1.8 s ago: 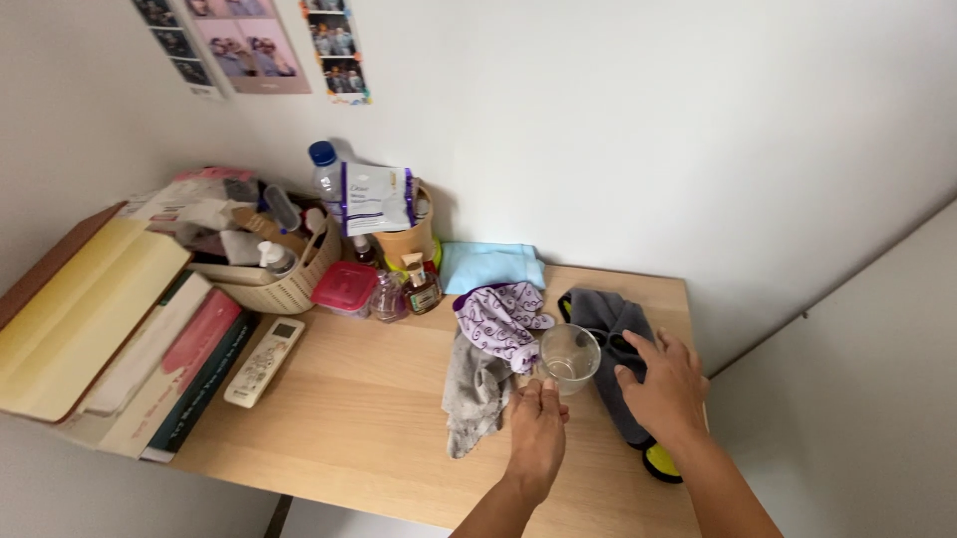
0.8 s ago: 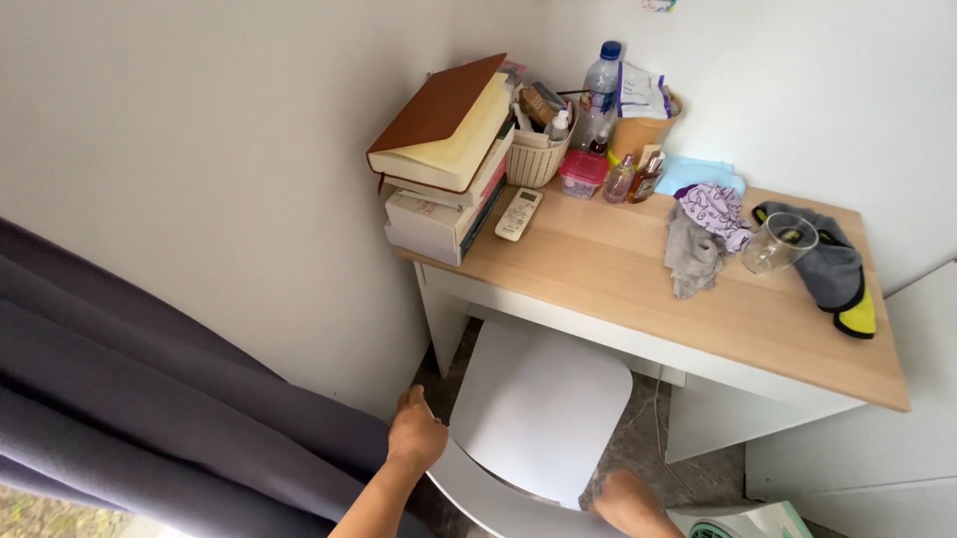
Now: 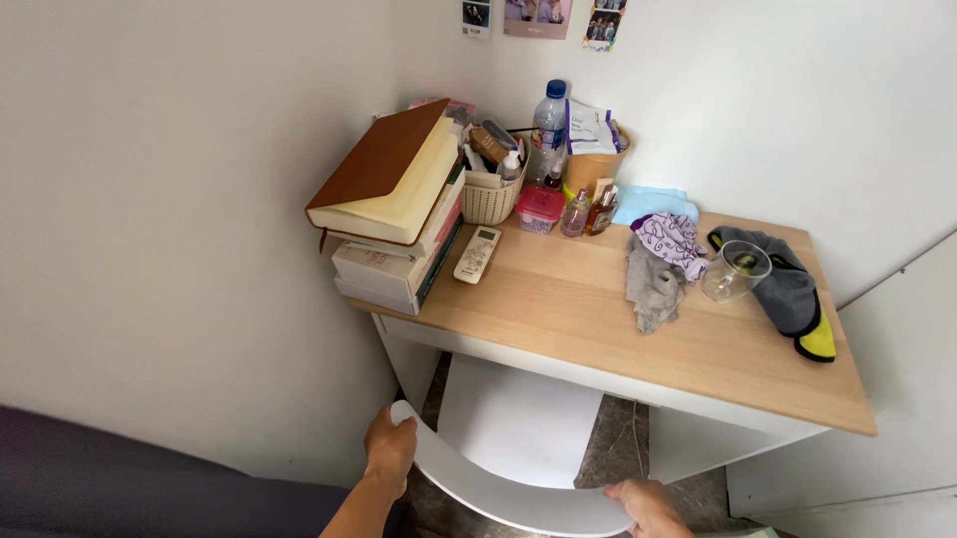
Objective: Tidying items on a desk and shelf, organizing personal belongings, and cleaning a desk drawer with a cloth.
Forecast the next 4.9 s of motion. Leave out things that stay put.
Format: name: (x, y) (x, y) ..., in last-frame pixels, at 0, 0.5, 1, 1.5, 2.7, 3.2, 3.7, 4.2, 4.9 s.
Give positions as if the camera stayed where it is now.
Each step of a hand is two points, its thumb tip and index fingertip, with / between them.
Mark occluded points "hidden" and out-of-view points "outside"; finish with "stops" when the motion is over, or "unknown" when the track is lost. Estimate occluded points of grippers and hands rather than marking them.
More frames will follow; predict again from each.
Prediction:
white plastic chair: (511, 448) (515, 439) (504, 422) (491, 485) (427, 493) stops
grey and yellow cleaning cloth: (783, 291) (783, 291) (783, 291) (783, 291) (783, 291) (818, 324) (650, 459) (626, 470) (612, 421)
left hand: (408, 424)/(397, 412) (450, 427)/(413, 377) (493, 499)/(491, 469) outside (708, 439)/(694, 400) (682, 422)/(683, 409) (630, 437)/(640, 432) (602, 441)/(593, 429) (593, 394)/(575, 383)
right hand: (609, 485)/(609, 493) (612, 467)/(620, 464) (569, 507)/(538, 479) outside (778, 318)/(774, 292) (822, 336)/(835, 326) (663, 487)/(664, 475) (656, 465)/(662, 439) (615, 404)/(619, 400)

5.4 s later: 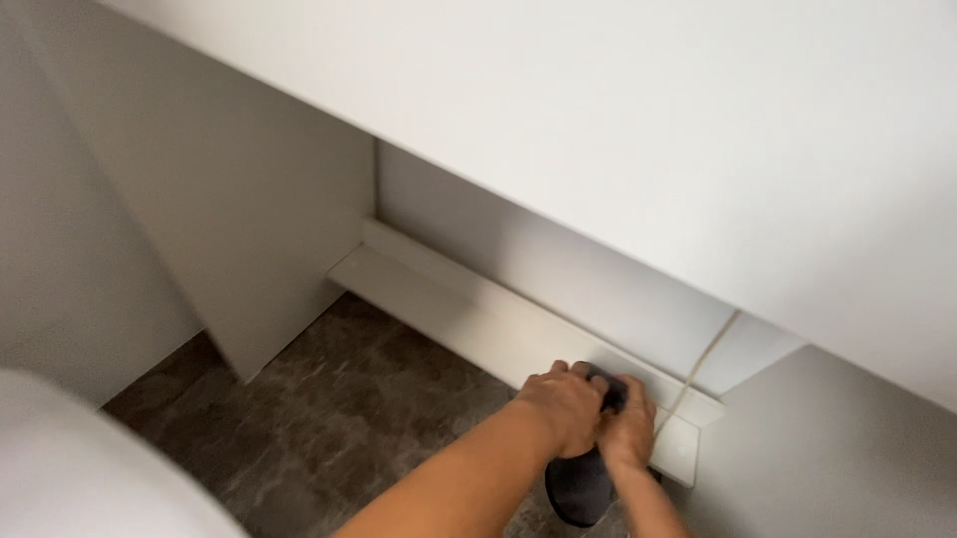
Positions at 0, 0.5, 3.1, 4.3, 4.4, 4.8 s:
grey and yellow cleaning cloth: (586, 448) (678, 465) (479, 366) (622, 384) (518, 333) (400, 271)
left hand: (587, 431)/(594, 386) (552, 418)/(582, 377) (553, 442)/(545, 383) (360, 344)/(386, 301) (352, 348)/(386, 305) (370, 344)/(396, 307)
right hand: (605, 406)/(621, 378) (657, 453)/(680, 446) (499, 382)/(490, 347) (544, 412)/(551, 380) (479, 339)/(495, 312) (436, 319)/(445, 292)

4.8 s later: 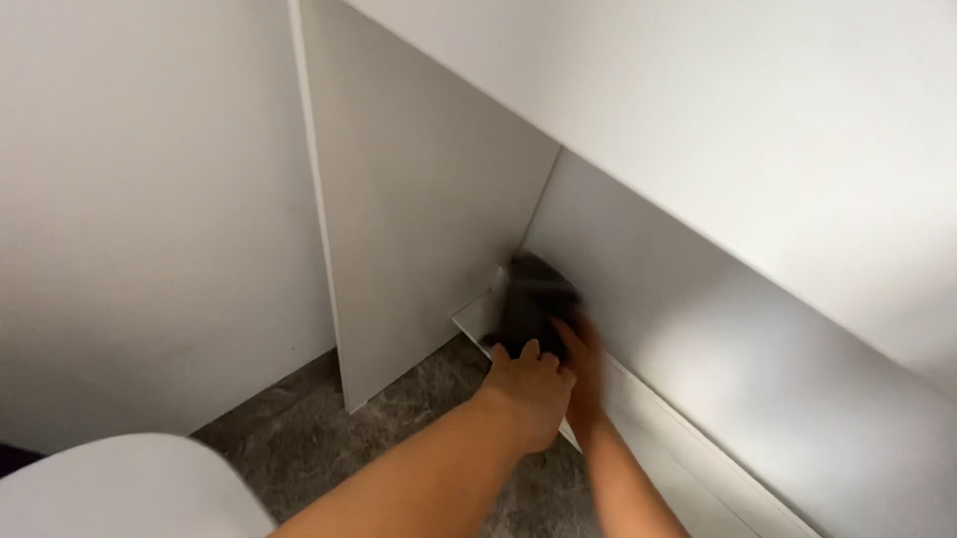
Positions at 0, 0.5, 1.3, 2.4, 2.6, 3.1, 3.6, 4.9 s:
grey and yellow cleaning cloth: (535, 306) (631, 505) hidden hidden hidden hidden hidden hidden
white desk drawer: (733, 134) (733, 134) (733, 134) (733, 134) (733, 134) (733, 134) (786, 320) hidden
right hand: (564, 365)/(576, 332) (657, 524)/(642, 497) unknown

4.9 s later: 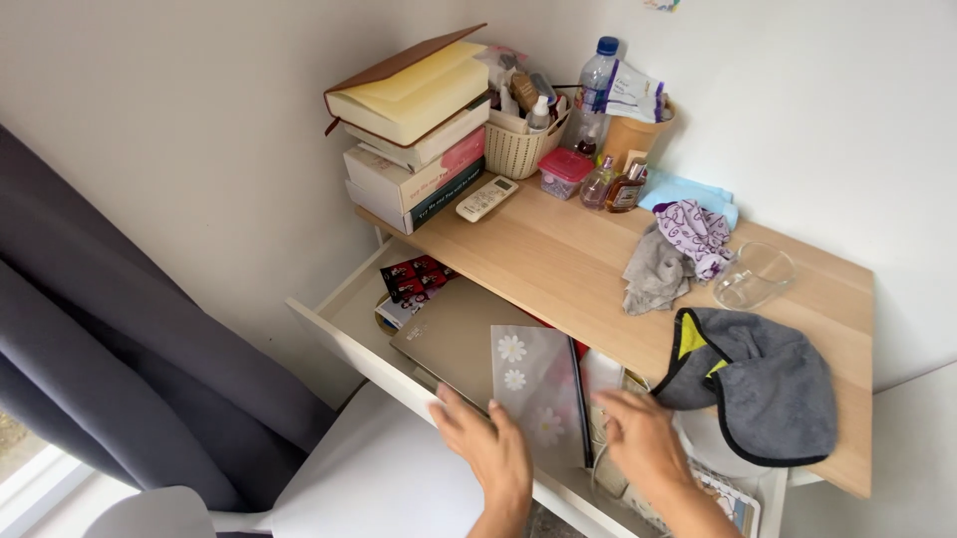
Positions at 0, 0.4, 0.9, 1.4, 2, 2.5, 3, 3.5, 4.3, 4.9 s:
white desk drawer: (516, 426) (505, 407) stops
translucent daisy-print folder: (538, 389) (523, 384) (532, 390) (480, 360) (433, 339) (415, 326) (436, 330) stops
brown notebook: (449, 341) (449, 341) (449, 341) (444, 341) (398, 317) (372, 299) (379, 293) stops
red and white packet: hidden hidden hidden (536, 391) (528, 394) (522, 372) (497, 359) stops
cream purse with cord strap: (616, 456) (616, 456) (616, 456) (616, 456) (616, 456) (616, 456) (616, 456) (596, 420) (636, 434) (625, 436)
left hand: (491, 408)/(449, 389) (520, 424)/(501, 383) (501, 420)/(491, 371) (436, 347)/(451, 324) (469, 395)/(482, 351) (470, 382)/(483, 345) (471, 385)/(483, 348) (541, 414)/(536, 384) (587, 425)/(575, 414) (580, 444)/(583, 433)
right hand: (612, 422)/(598, 395) (601, 455)/(592, 430) (565, 435)/(584, 406) (521, 421)/(528, 401) (544, 414)/(538, 386) (524, 398)/(525, 371) (500, 401)/(509, 374) (598, 447)/(604, 410) (721, 456)/(717, 446) (637, 457)/(632, 441)

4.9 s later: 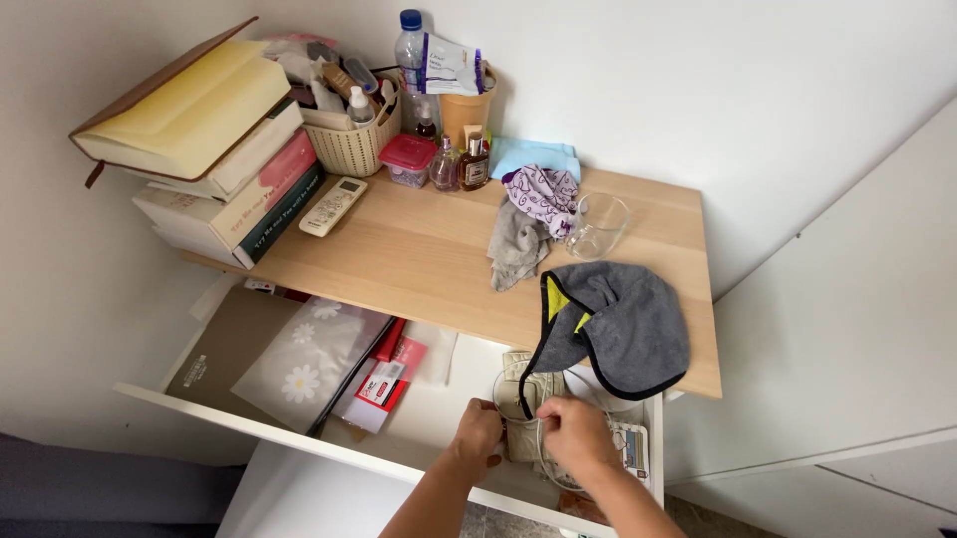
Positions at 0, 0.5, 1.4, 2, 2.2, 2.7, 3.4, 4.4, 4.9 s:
white desk drawer: (411, 411) (411, 411) (415, 424) (427, 406) (433, 394) (415, 392) (361, 376) (315, 363) (339, 368)
translucent daisy-print folder: (317, 366) (317, 366) (317, 366) (317, 366) (317, 366) (317, 366) (297, 337) (89, 383) (89, 383)
cream purse with cord strap: (529, 407) (524, 395) (506, 380) stops
red and black photo card: (289, 294) (289, 294) (289, 294) hidden hidden hidden hidden (236, 311) (306, 313)
left hand: (498, 422)/(500, 408) (512, 421)/(498, 386) (388, 453)/(304, 431) (417, 428)/(356, 439) (422, 401)/(371, 412) (422, 400)/(340, 404) (396, 411)/(308, 385) (378, 397)/(285, 370) (376, 398)/(271, 378)
right hand: (547, 421)/(540, 407) (520, 436)/(531, 388) (469, 463)/(477, 435) (568, 362)/(599, 324) (615, 340)/(632, 333) (473, 349)/(462, 324) (337, 348)/(336, 309) (264, 311)/(251, 306) (354, 331)/(332, 309)

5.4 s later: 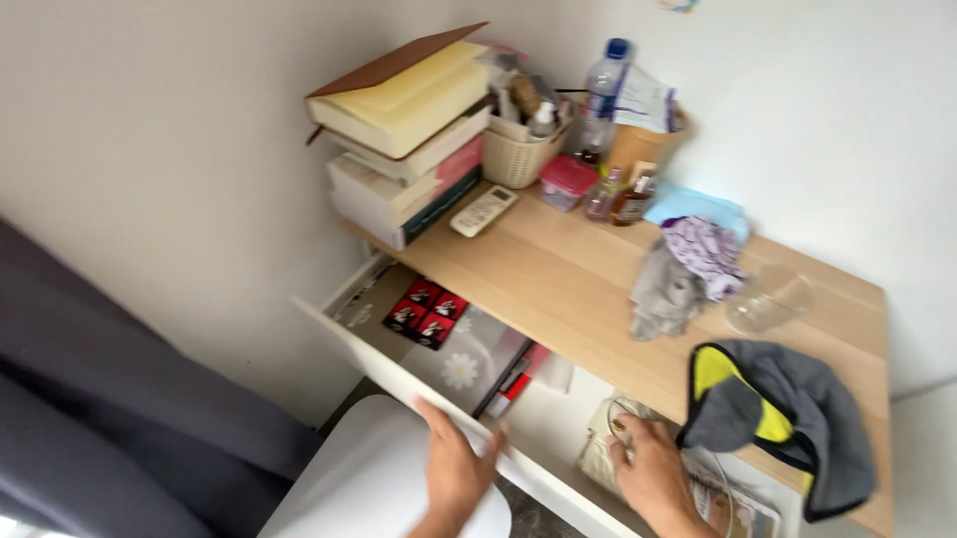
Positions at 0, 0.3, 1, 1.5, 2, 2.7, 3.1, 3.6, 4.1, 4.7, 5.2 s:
white plastic chair: (366, 478) (366, 478) (366, 478) (366, 478) (400, 519) (406, 512) (452, 464) (490, 427) (491, 429) hidden hidden
grey and yellow cleaning cloth: (778, 412) (778, 412) (807, 409) (781, 429) stops
white desk drawer: (516, 411) (539, 421) (567, 382) (554, 384) (554, 384) (554, 384) (554, 384) (554, 384) (554, 384) hidden hidden
cream purse with cord strap: (616, 441) (636, 441) hidden hidden hidden hidden hidden hidden hidden hidden hidden
left hand: (511, 435)/(423, 404) (571, 456)/(498, 437) (606, 422)/(586, 367) (538, 414)/(523, 371) outside outside (322, 453)/(333, 428) (401, 394)/(387, 379) (400, 375)/(386, 358) (621, 305)/(611, 290) (653, 296)/(598, 279)
right hand: (603, 442)/(613, 417) (699, 459)/(693, 433) (767, 452)/(761, 418) (610, 441)/(601, 402) outside outside outside (507, 495)/(488, 460) (489, 476)/(493, 478) (729, 333)/(722, 317) (714, 305)/(717, 270)

